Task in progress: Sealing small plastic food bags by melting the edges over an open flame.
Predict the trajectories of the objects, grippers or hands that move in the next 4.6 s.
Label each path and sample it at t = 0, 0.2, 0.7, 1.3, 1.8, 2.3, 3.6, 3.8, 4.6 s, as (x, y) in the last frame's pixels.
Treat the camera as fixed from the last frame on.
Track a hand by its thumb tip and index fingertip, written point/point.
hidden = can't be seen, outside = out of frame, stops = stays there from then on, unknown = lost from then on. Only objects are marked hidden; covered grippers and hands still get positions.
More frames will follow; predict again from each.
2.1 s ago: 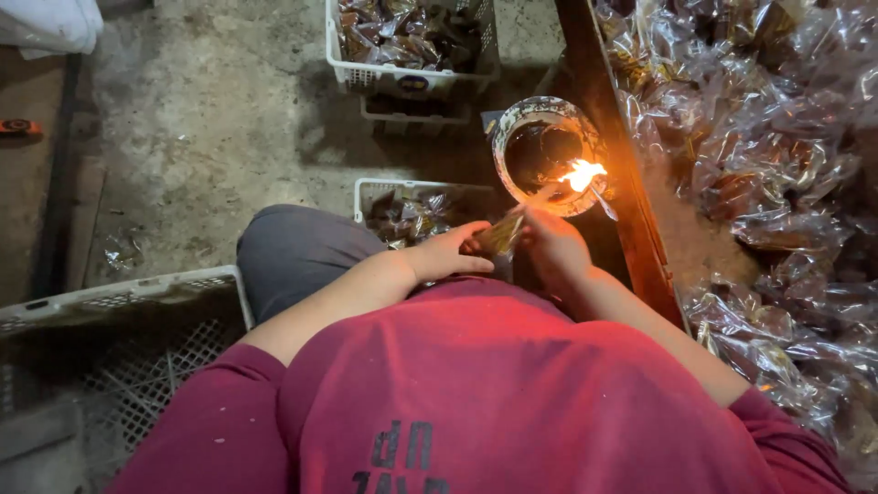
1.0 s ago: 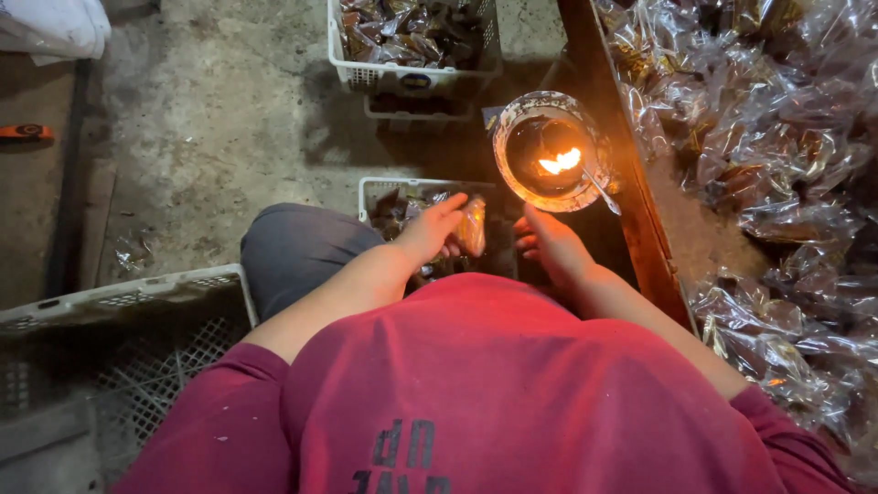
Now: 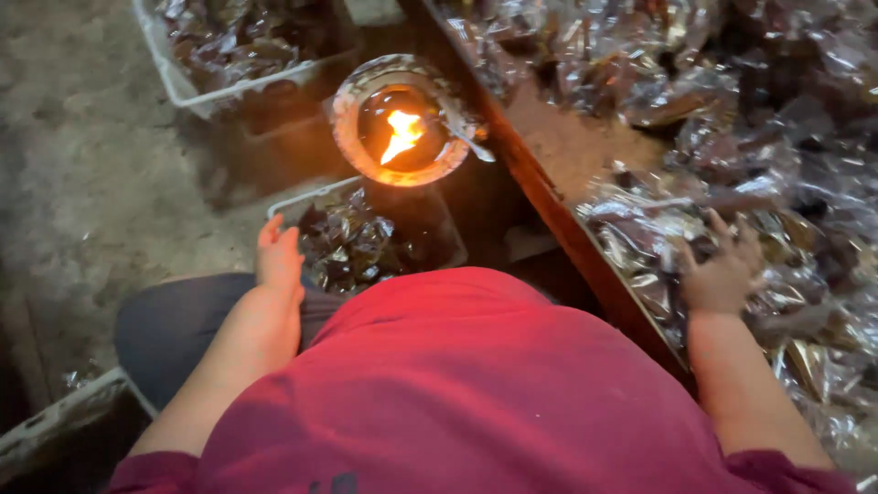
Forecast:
small clear bag of brown food: hidden hidden hidden hidden (613, 137) (659, 129) (440, 215) (437, 207) (425, 207)
left hand: (291, 231)/(281, 216) (298, 231)/(286, 221) (313, 235)/(297, 222) (236, 312)/(217, 297) (243, 320)/(228, 309) (277, 270)/(265, 262) (391, 201)/(431, 185) (392, 213)/(425, 184) (431, 215)/(420, 187)
right hand: (681, 242)/(712, 214) (656, 206)/(689, 178) (610, 142)/(662, 109) (583, 204)/(564, 178) (601, 139)/(601, 136) (648, 121)/(672, 104) (452, 189)/(458, 189) (456, 178)/(458, 184) (445, 190)/(444, 186)

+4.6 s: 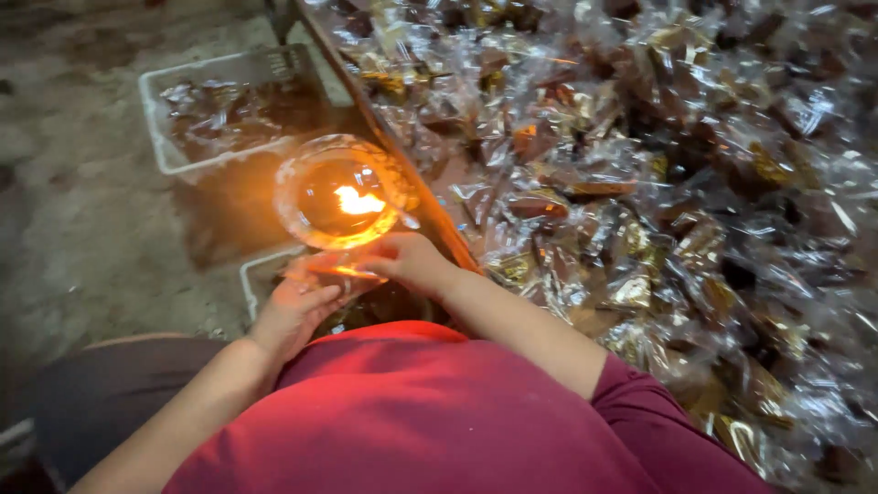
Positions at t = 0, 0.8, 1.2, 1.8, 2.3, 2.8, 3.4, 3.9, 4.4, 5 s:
small clear bag of brown food: (343, 273) (338, 272) (332, 270) (346, 278) (345, 279) (364, 266) (368, 273) (346, 308) hidden hidden
small clear bag of brown food: hidden hidden hidden hidden hidden hidden hidden hidden (469, 192) (343, 276)
left hand: (344, 281)/(338, 254) (329, 282)/(322, 263) (325, 278)/(318, 261) (328, 274)/(325, 268) (321, 267)/(316, 272) (386, 294)/(376, 283) (381, 289)/(382, 287) (338, 294)/(336, 288) (311, 285)/(306, 273) (327, 280)/(317, 251)
right hand: (366, 258)/(368, 253) (361, 266)/(365, 261) (366, 260)/(369, 253) (375, 253)/(359, 229) (365, 271)/(373, 260) (407, 207)/(409, 219) (369, 245)/(370, 253) (398, 234)/(403, 242) (461, 212)/(475, 196) (343, 287)/(347, 277)

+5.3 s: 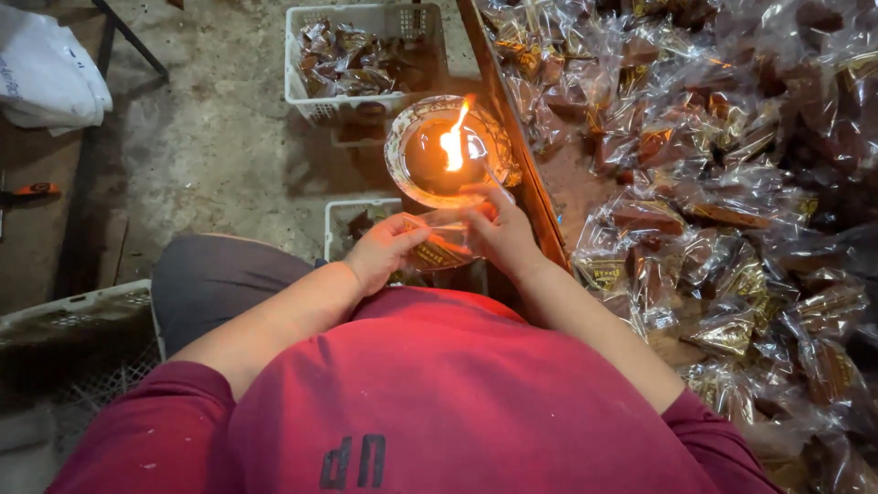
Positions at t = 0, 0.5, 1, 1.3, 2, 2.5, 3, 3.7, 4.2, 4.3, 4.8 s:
small clear bag of brown food: (444, 242) (435, 238) (443, 247) (448, 224) (447, 236) (410, 253) hidden hidden hidden hidden hidden
small clear bag of brown food: hidden hidden hidden hidden hidden hidden (576, 191) (442, 234) (445, 253) stops
left hand: (430, 233)/(431, 231) (416, 231)/(409, 218) (460, 271)/(456, 254) (450, 234)/(457, 240) (443, 239)/(440, 227) (404, 233)/(400, 241) (437, 261)/(429, 217) (433, 236)/(418, 213) (433, 239)/(424, 246) (425, 233)/(419, 238) (464, 279)/(456, 236)
right hand: (461, 214)/(462, 193) (454, 223)/(462, 227) (466, 209)/(465, 206) (521, 174)/(513, 181) (462, 206)/(466, 212) (540, 195)/(551, 193) (559, 172)/(568, 173) (452, 230)/(476, 178) (470, 209)/(471, 194) (460, 219)/(465, 211) (465, 215)/(467, 229)

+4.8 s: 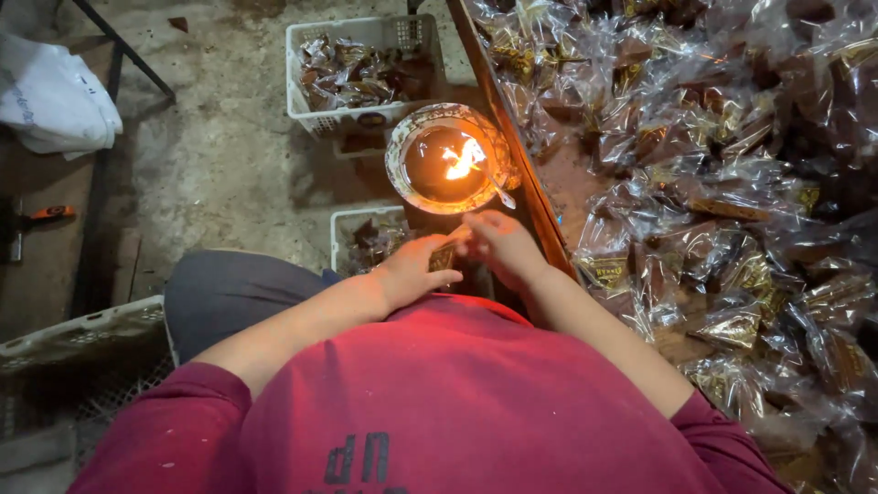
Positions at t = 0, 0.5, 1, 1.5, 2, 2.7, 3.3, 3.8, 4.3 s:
small clear bag of brown food: (446, 252) (444, 221) (451, 238) (440, 279) hidden hidden hidden hidden hidden
small clear bag of brown food: hidden hidden hidden hidden (622, 208) (437, 240) (440, 248) (459, 246) (439, 246)
left hand: (468, 278)/(458, 236) (456, 218)/(462, 224) (454, 254)/(450, 228) (454, 251)/(458, 253) (402, 235)/(399, 218) (436, 248)/(426, 227) (436, 247)/(430, 224) (438, 263)/(428, 226) (431, 238)/(425, 228)
right hand: (466, 215)/(469, 228) (525, 186)/(520, 194) (466, 217)/(464, 222) (475, 219)/(484, 225) (600, 202)/(614, 184) (465, 219)/(476, 206) (463, 225)/(472, 182) (463, 225)/(481, 187) (460, 230)/(464, 232)

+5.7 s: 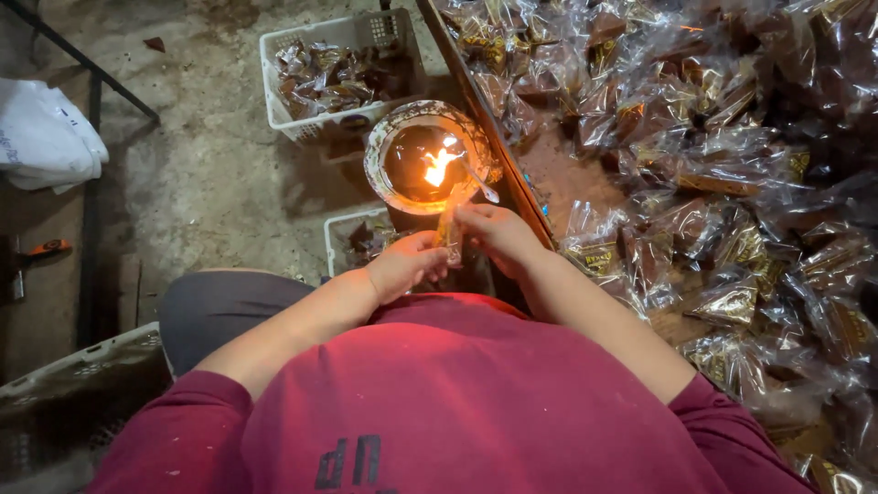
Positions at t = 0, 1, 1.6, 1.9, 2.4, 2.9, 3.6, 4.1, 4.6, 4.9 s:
small clear bag of brown food: hidden hidden hidden (642, 151) (427, 243) (421, 238) (442, 243) (429, 253) (438, 252) (441, 254)
left hand: (451, 246)/(453, 240) (417, 250)/(406, 246) (414, 256)/(410, 251) (423, 258)/(418, 249) (425, 252)/(412, 216) (419, 240)/(408, 219) (418, 235)/(416, 238) (413, 234)/(410, 236) (449, 280)/(443, 254) (452, 281)/(452, 259)
right hand: (451, 212)/(451, 216) (477, 183)/(481, 206) (644, 196)/(691, 171) (628, 162)/(641, 159) (443, 246)/(451, 218) (437, 243)/(446, 243) (468, 208)/(469, 182) (444, 241)/(454, 228) (462, 207)/(469, 221) (448, 232)/(444, 223)

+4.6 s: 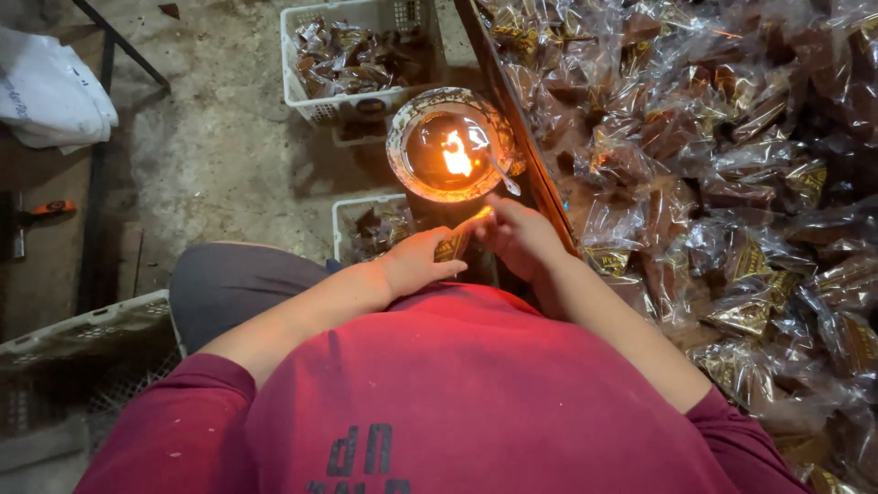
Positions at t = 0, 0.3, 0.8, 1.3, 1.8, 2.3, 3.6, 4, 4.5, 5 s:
small clear bag of brown food: (456, 239) (458, 241) (446, 197) (452, 219) hidden hidden hidden hidden hidden hidden
small clear bag of brown food: hidden hidden hidden hidden hidden (629, 141) (442, 211) (457, 219) (444, 230) (462, 245)
left hand: (464, 267)/(458, 242) (467, 268)/(467, 248) (449, 200)/(457, 218) (450, 226)/(443, 204) (445, 236)/(422, 221) (441, 238)/(435, 228) (439, 224)/(429, 200) (440, 224)/(432, 207) (438, 220)/(430, 206) (443, 227)/(441, 226)
right hand: (485, 195)/(490, 209) (469, 218)/(464, 210) (531, 174)/(523, 168) (474, 207)/(475, 216) (567, 164)/(585, 142) (635, 151)/(638, 148) (468, 220)/(473, 210) (472, 212)/(482, 208) (462, 231)/(465, 220) (475, 217)/(479, 193)

